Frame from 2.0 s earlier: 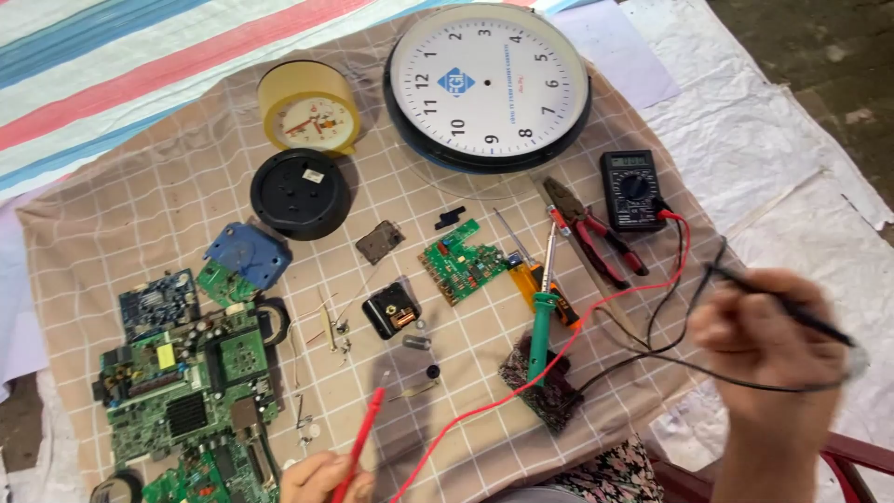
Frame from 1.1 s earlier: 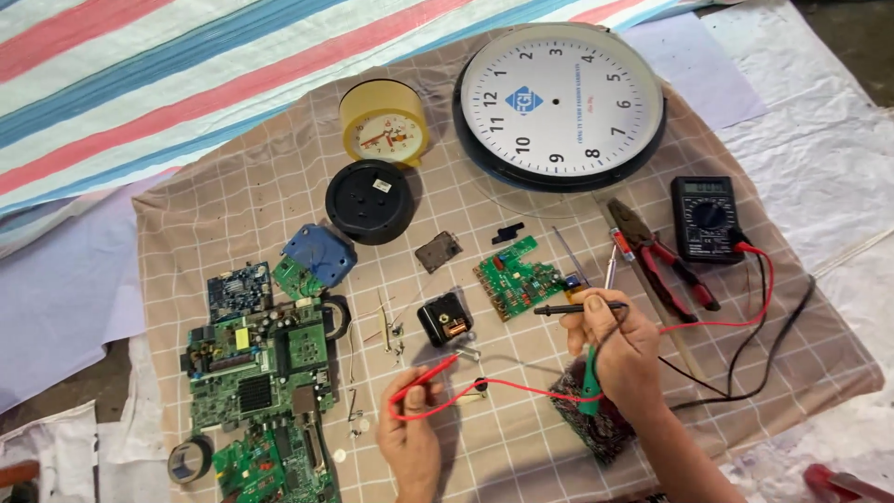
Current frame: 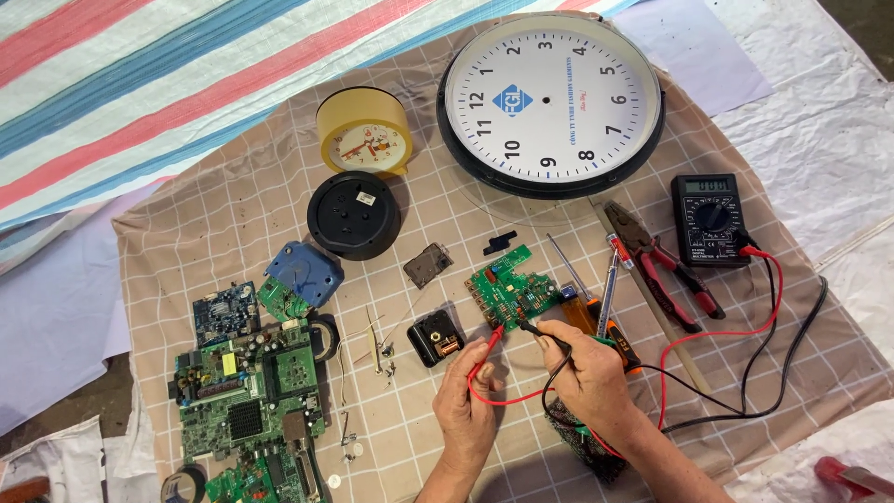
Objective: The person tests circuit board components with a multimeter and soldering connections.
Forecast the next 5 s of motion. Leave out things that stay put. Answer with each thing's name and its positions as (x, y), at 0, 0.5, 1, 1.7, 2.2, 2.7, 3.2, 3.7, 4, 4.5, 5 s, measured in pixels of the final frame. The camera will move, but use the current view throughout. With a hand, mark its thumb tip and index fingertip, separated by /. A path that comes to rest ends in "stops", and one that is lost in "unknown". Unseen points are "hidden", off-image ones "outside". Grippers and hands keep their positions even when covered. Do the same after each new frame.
red multimeter probe: (486, 351) (485, 352) (452, 365) (410, 378) stops
black multimeter probe: (541, 333) (537, 333) (530, 343) (486, 345) (485, 348) (480, 347) (481, 348) (479, 348) (479, 350) (478, 352) (472, 360)
left hand: (490, 368)/(486, 350) (490, 367)/(486, 348) (453, 393)/(449, 375) (404, 401)/(403, 383) (409, 400)/(408, 382) (408, 398)/(407, 381) (407, 399)/(406, 383) (406, 400)/(404, 385) (406, 402)/(404, 386) stops
right hand: (545, 344)/(543, 325) (542, 345)/(540, 325) (539, 360)/(537, 334) (491, 348)/(489, 338) (488, 351)/(486, 339) (483, 353)/(482, 340) (483, 353)/(482, 340) (482, 353)/(481, 341) (482, 355)/(481, 342) (482, 358)/(481, 344) (478, 369)/(477, 352)

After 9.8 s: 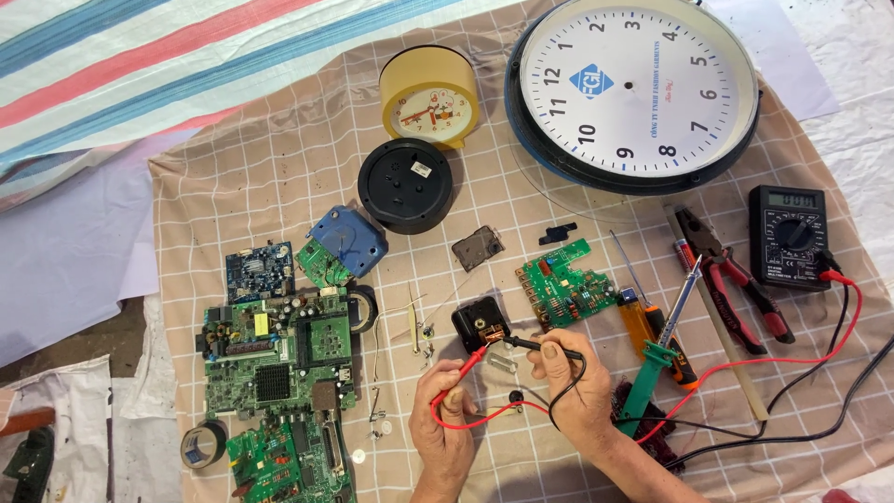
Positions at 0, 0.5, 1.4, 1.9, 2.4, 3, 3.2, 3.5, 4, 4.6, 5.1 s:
red multimeter probe: (465, 369) (467, 362) (463, 352) (462, 352) (459, 357) (465, 360) (464, 360) (465, 359) (446, 354) (514, 353) (590, 311)
black multimeter probe: (539, 347) (534, 347) (606, 307) (602, 309) (563, 332) (538, 343) (536, 344) (532, 343) (620, 320) (664, 322) (625, 317)
left hand: (459, 391)/(457, 375) (462, 387)/(460, 371) (455, 379)/(452, 363) (455, 376)/(453, 359) (453, 376)/(453, 362) (461, 380)/(460, 364) (461, 379)/(460, 364) (461, 378)/(460, 362) (435, 383)/(433, 366) (509, 380)/(508, 362) (581, 341)/(594, 319)
right hand: (546, 352)/(543, 340) (540, 352)/(536, 339) (612, 310)/(611, 305) (601, 310)/(601, 304) (571, 334)/(567, 324) (545, 349)/(542, 338) (543, 349)/(540, 338) (538, 347)/(537, 336) (635, 330)/(634, 317) (661, 337)/(663, 313) (628, 338)/(630, 312)

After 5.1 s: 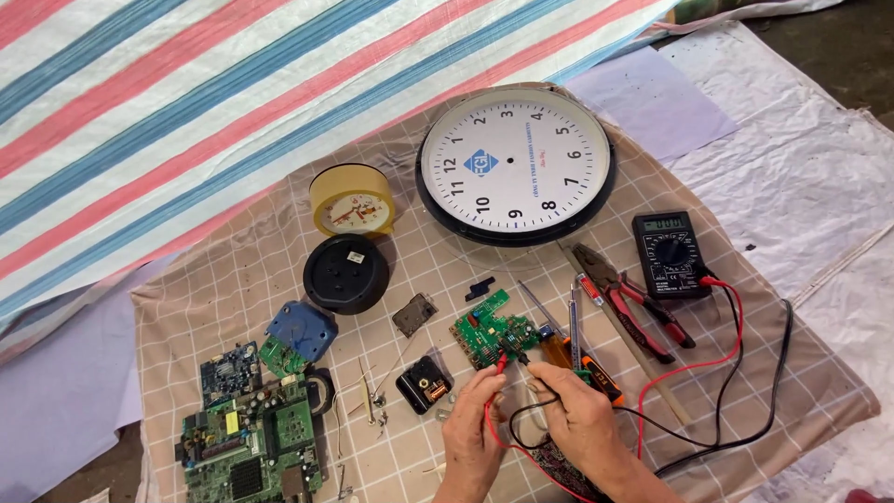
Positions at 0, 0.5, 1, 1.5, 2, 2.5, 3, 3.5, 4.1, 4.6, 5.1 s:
red multimeter probe: (499, 370) (505, 369) (496, 375) (399, 421) (401, 425) (403, 421) (397, 423) (398, 424) (465, 389) (511, 356) (512, 354)
black multimeter probe: (534, 370) (539, 372) (536, 371) (494, 381) (472, 385) (465, 388) (460, 388) (459, 388) (555, 352) stops
left hand: (497, 402)/(501, 379) (509, 401)/(510, 375) (498, 405)/(500, 383) (403, 446)/(397, 431) (397, 445)/(396, 429) (398, 441)/(396, 426) (395, 442)/(392, 427) (396, 443)/(392, 429) (468, 420)/(461, 402) (512, 381)/(511, 360) (517, 376)/(510, 359)
right hand: (541, 390)/(535, 365) (546, 394)/(540, 366) (541, 391)/(538, 367) (503, 375)/(500, 370) (478, 378)/(476, 378) (467, 384)/(466, 380) (463, 385)/(464, 380) (461, 386)/(461, 381) (559, 359)/(560, 347) (551, 361)/(557, 346) (547, 364)/(552, 349)

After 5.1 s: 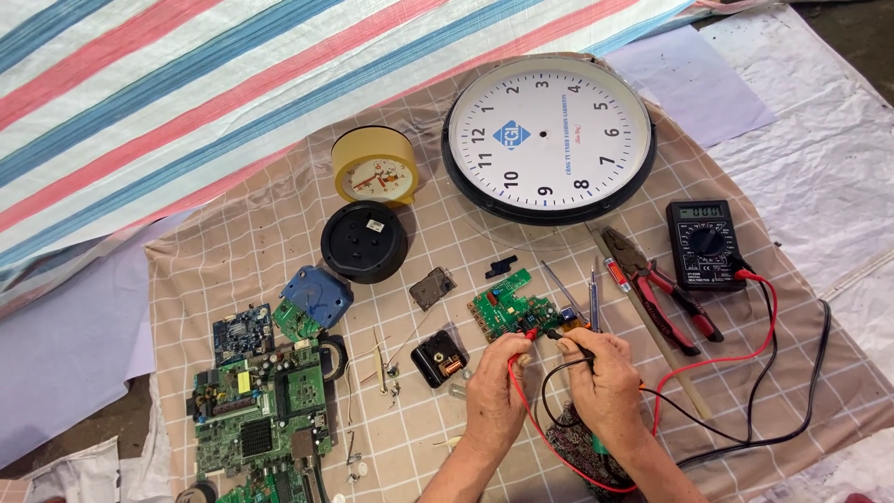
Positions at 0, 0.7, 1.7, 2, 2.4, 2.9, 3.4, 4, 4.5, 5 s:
red multimeter probe: (528, 338) (524, 341) (407, 396) (405, 398) (405, 401) (404, 401) (407, 400) (412, 398) (495, 363) (533, 331)
black multimeter probe: (567, 341) (567, 341) (487, 362) (480, 361) (473, 370) (468, 371) (467, 370) (468, 368) (579, 328) (576, 325)
left hand: (533, 361)/(527, 343) (524, 360)/(525, 345) (403, 421)/(399, 408) (400, 422)/(400, 407) (400, 422)/(400, 408) (402, 422)/(399, 408) (405, 421)/(403, 408) (406, 420)/(404, 407) (492, 388)/(493, 372) (531, 357)/(533, 337)
right hand: (563, 351)/(569, 335) (566, 348)/(571, 335) (498, 356)/(494, 350) (486, 356)/(484, 352) (476, 366)/(478, 360) (469, 368)/(471, 361) (467, 369)/(471, 362) (471, 366)/(473, 359) (585, 325)/(585, 321) (576, 329)/(583, 316)

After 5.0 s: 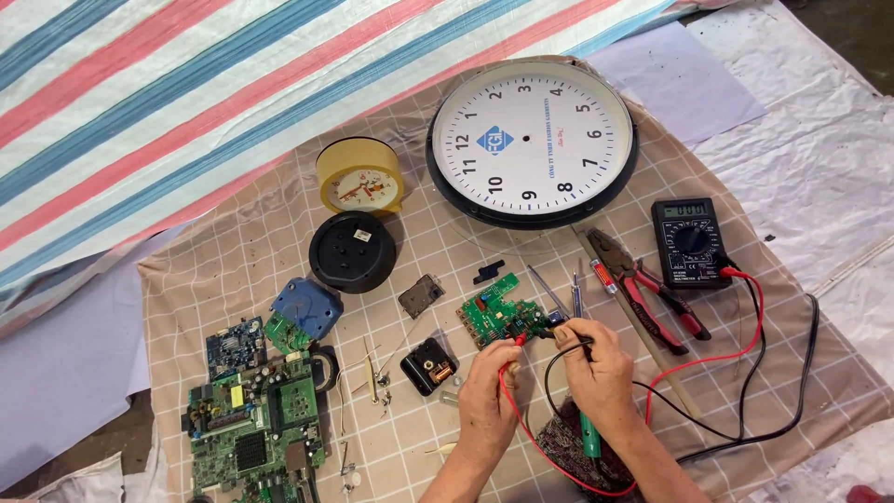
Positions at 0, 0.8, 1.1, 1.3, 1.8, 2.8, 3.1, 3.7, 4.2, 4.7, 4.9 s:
red multimeter probe: (517, 344) (515, 345) (507, 357) (511, 357) (508, 368) (401, 410) (405, 407) (404, 409) (409, 402) (480, 381) (502, 360)
black multimeter probe: (562, 335) (560, 339) (557, 338) (557, 339) (559, 342) (472, 374) (469, 378) (464, 379) (468, 377) (551, 344) (554, 339)
left hand: (516, 369)/(516, 350) (514, 358)/(512, 340) (513, 362)/(511, 344) (514, 366)/(510, 344) (506, 372)/(509, 352) (402, 428)/(397, 411) (405, 427)/(400, 409) (406, 427)/(401, 409) (406, 425)/(402, 408) (483, 403)/(477, 379) (500, 379)/(497, 356)
right hand: (561, 340)/(567, 326) (559, 341)/(568, 328) (558, 342)/(564, 331) (558, 340)/(565, 329) (561, 338)/(562, 331) (474, 373)/(476, 364) (469, 378)/(472, 367) (465, 382)/(468, 370) (474, 377)/(475, 368) (553, 342)/(557, 336) (555, 339)/(558, 329)

